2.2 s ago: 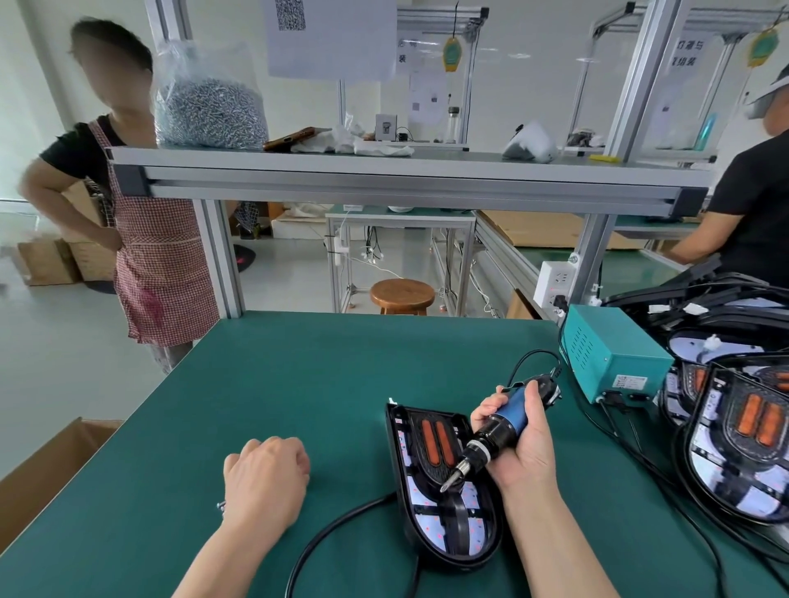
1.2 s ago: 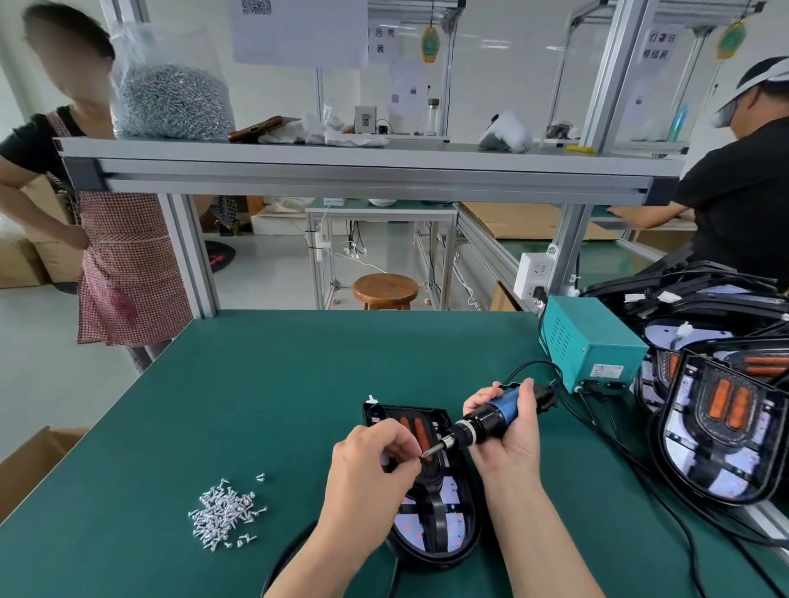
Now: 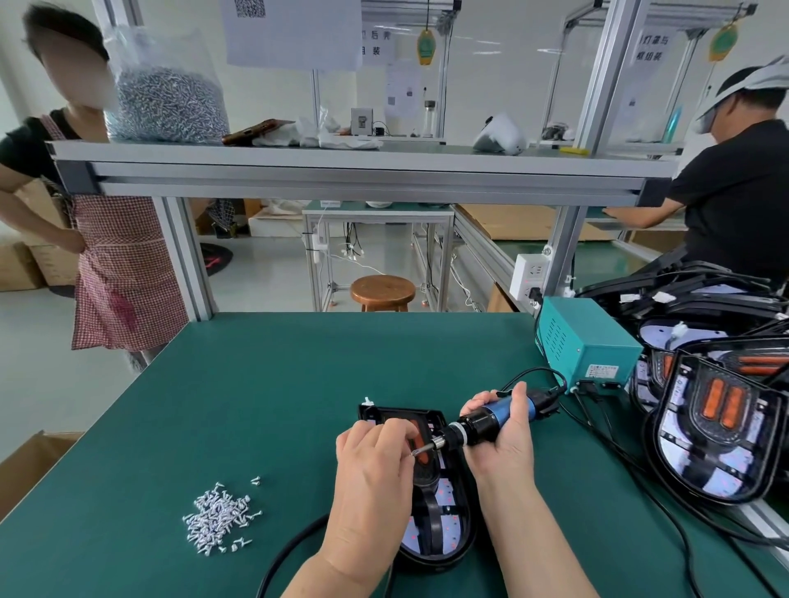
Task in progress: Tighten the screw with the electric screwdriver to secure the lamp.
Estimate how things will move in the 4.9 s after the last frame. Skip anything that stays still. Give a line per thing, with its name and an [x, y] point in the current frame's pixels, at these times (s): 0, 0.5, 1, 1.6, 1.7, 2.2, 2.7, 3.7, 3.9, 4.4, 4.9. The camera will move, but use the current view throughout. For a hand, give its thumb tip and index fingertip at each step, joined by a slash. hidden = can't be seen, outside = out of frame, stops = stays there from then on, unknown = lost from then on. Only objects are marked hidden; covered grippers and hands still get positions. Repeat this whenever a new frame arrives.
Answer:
blue and black electric screwdriver: [491, 419] [494, 419] [499, 389] [442, 322] [441, 319] [422, 311] [421, 311] [417, 319] [420, 318] [423, 318] [475, 327]
small silver screw: [411, 455] [413, 455] [407, 429] [375, 423] [374, 422] [370, 420] [371, 421] hidden hidden hidden hidden
left hand: [397, 465]/[415, 445] [378, 421]/[355, 420] [396, 440]/[383, 417] [388, 436]/[371, 410] [388, 435]/[370, 408] [386, 434]/[369, 406] [386, 435]/[375, 411] [388, 438]/[383, 434] [388, 437]/[384, 427] [389, 435]/[377, 413] [390, 434]/[376, 410]
right hand: [514, 375]/[493, 391] [517, 374]/[497, 390] [522, 342]/[508, 361] [425, 289]/[432, 297] [424, 289]/[431, 296] [396, 289]/[404, 296] [388, 297]/[400, 298] [383, 318]/[395, 320] [383, 313]/[398, 312] [385, 311]/[398, 307] [443, 309]/[458, 302]

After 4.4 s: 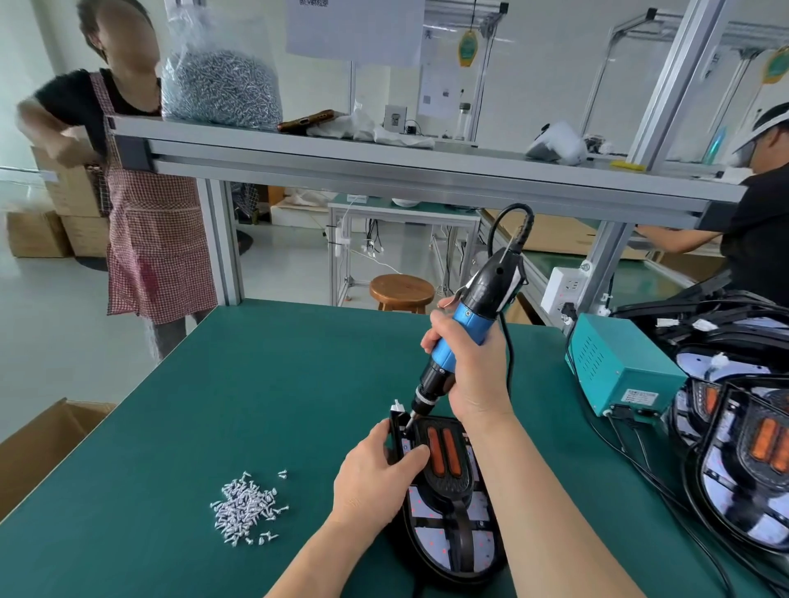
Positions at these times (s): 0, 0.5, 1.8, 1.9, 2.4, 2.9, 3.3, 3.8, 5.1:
blue and black electric screwdriver: [469, 327] [523, 340] [485, 317] [485, 310] [482, 314] [463, 326] [486, 332] [474, 325] [551, 445]
left hand: [423, 443]/[406, 418] [425, 442]/[406, 415] [424, 443]/[402, 418] [423, 443]/[411, 426] [422, 444]/[413, 430] [422, 447]/[415, 439] [427, 448]/[414, 428] [427, 448]/[417, 434] [482, 460]/[459, 493]
right hand: [431, 316]/[443, 312] [490, 319]/[506, 313] [454, 299]/[467, 299] [449, 297]/[463, 298] [450, 300]/[463, 298] [430, 315]/[442, 313] [456, 316]/[469, 314] [438, 314]/[454, 312] [564, 404]/[555, 406]

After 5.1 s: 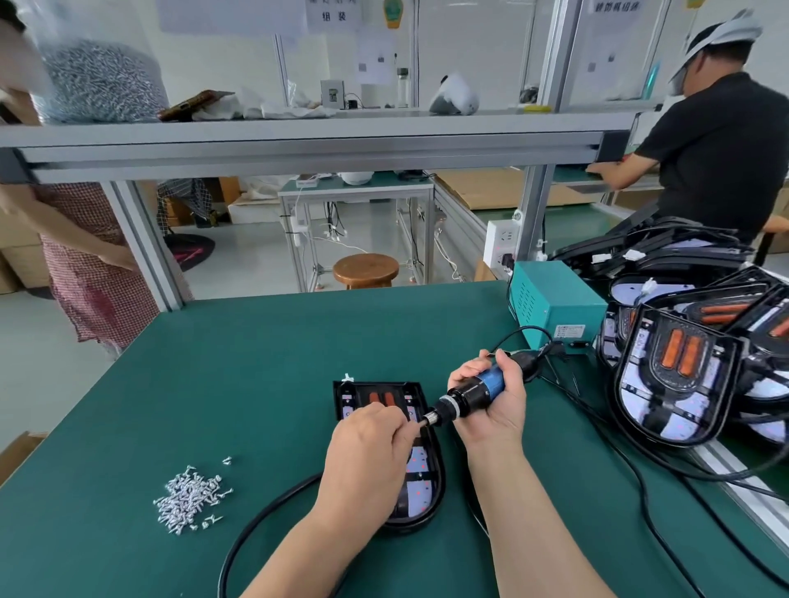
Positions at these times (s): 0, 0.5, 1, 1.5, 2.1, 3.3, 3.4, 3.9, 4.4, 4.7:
blue and black electric screwdriver: [482, 388] [484, 391] [479, 389] [468, 395] [474, 316] [465, 384] [465, 384] [465, 385] [471, 382] [471, 382]
left hand: [407, 413]/[389, 446] [415, 410]/[401, 440] [412, 430]/[401, 454] [388, 418]/[373, 446] [413, 409]/[404, 428] [210, 447]/[224, 446] [219, 448]/[223, 450] [212, 444]/[219, 452] [348, 434]/[360, 415] [376, 432]/[388, 407]
right hand: [490, 348]/[483, 352] [489, 351]/[481, 355] [481, 347]/[472, 352] [484, 353]/[467, 352] [458, 275]/[453, 286] [486, 336]/[460, 346] [485, 336]/[460, 346] [484, 337]/[459, 348] [493, 338]/[467, 347] [495, 337]/[471, 346]

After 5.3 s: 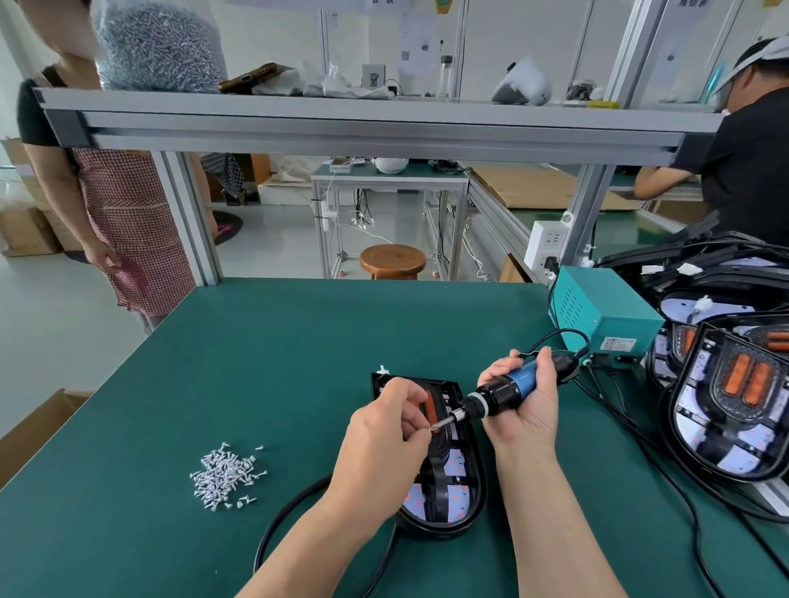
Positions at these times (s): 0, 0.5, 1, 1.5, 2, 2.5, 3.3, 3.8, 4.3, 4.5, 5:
blue and black electric screwdriver: [512, 387] [513, 386] [518, 383] [517, 378] [521, 382] [502, 380] [466, 338] [434, 333] [430, 339] [426, 338] [424, 335]
black lamp with orange strips and cable: [438, 456] [438, 456] [438, 456] [438, 456] [438, 456] [427, 453] [428, 454] [429, 457] [426, 460] [426, 460] [424, 466]
small silver screw: [432, 428] [432, 427] [430, 425] [425, 429] [421, 432] [416, 464] [400, 466] [389, 476] hidden hidden hidden
left hand: [417, 430]/[429, 403] [414, 427]/[434, 409] [409, 423]/[424, 399] [404, 441]/[431, 409] [407, 410]/[390, 383] [409, 411]/[396, 400] [401, 405]/[395, 404] [400, 404]/[392, 401] stops
right hand: [540, 342]/[513, 350] [539, 340]/[517, 349] [538, 339]/[523, 346] [531, 334]/[518, 343] [536, 339]/[520, 348] [513, 328]/[492, 332] [443, 303]/[446, 304] [397, 315]/[402, 310] [391, 335]/[396, 322] [385, 333]/[395, 328] [379, 340]/[397, 343]

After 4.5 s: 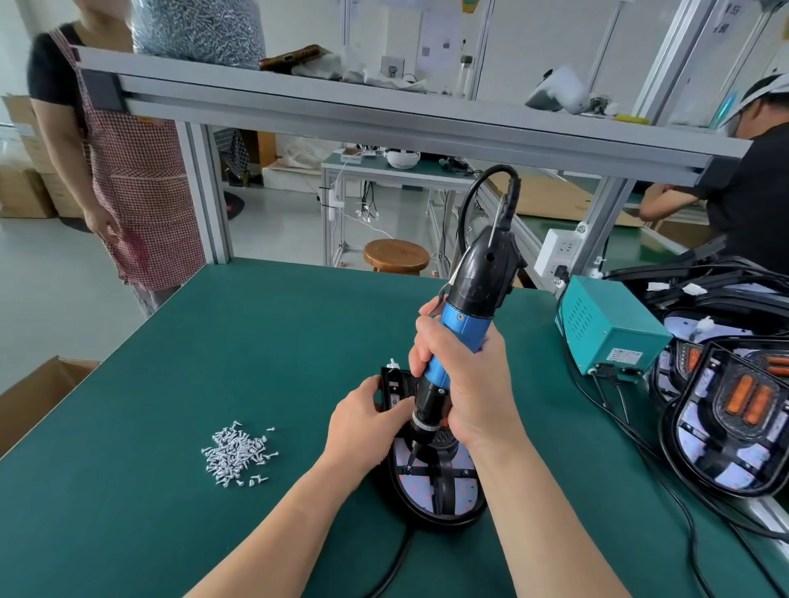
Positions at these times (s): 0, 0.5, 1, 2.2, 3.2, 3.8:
blue and black electric screwdriver: hidden hidden hidden [563, 347] [537, 360] [580, 345]
black lamp with orange strips and cable: [435, 454] [435, 458] [438, 456] [436, 431] stops
right hand: [416, 325]/[426, 321] [409, 331]/[427, 336] [409, 338]/[414, 326] [487, 380]/[520, 346] [495, 373]/[491, 362] [458, 351]/[463, 336]

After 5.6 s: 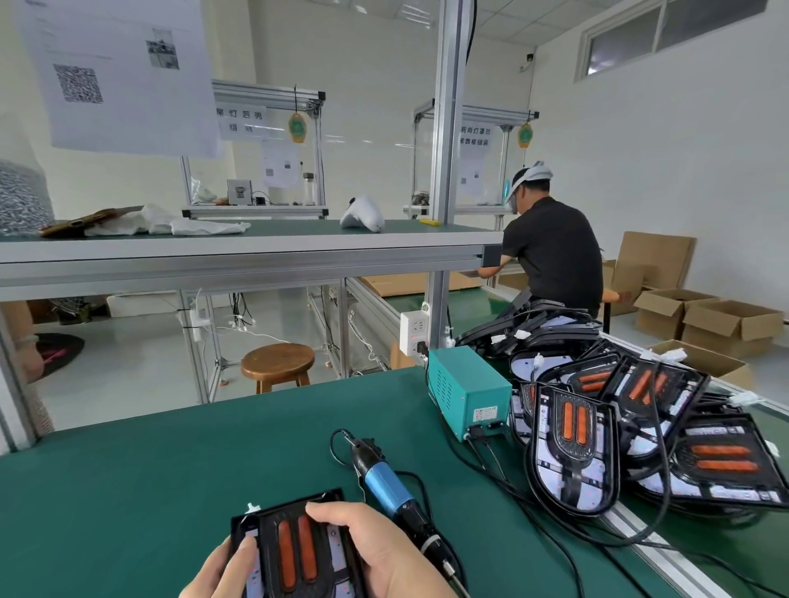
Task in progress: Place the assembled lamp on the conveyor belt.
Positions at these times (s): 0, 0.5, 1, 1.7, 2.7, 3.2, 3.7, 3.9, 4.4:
black lamp with orange strips and cable: [300, 571] [311, 583] [326, 539] [329, 544] [306, 543] [362, 482] hidden hidden hidden
right hand: [298, 528]/[285, 540] [306, 516]/[293, 532] [342, 475]/[318, 485] [337, 478]/[322, 485] [318, 486]/[299, 493] [379, 439]/[368, 446] unknown

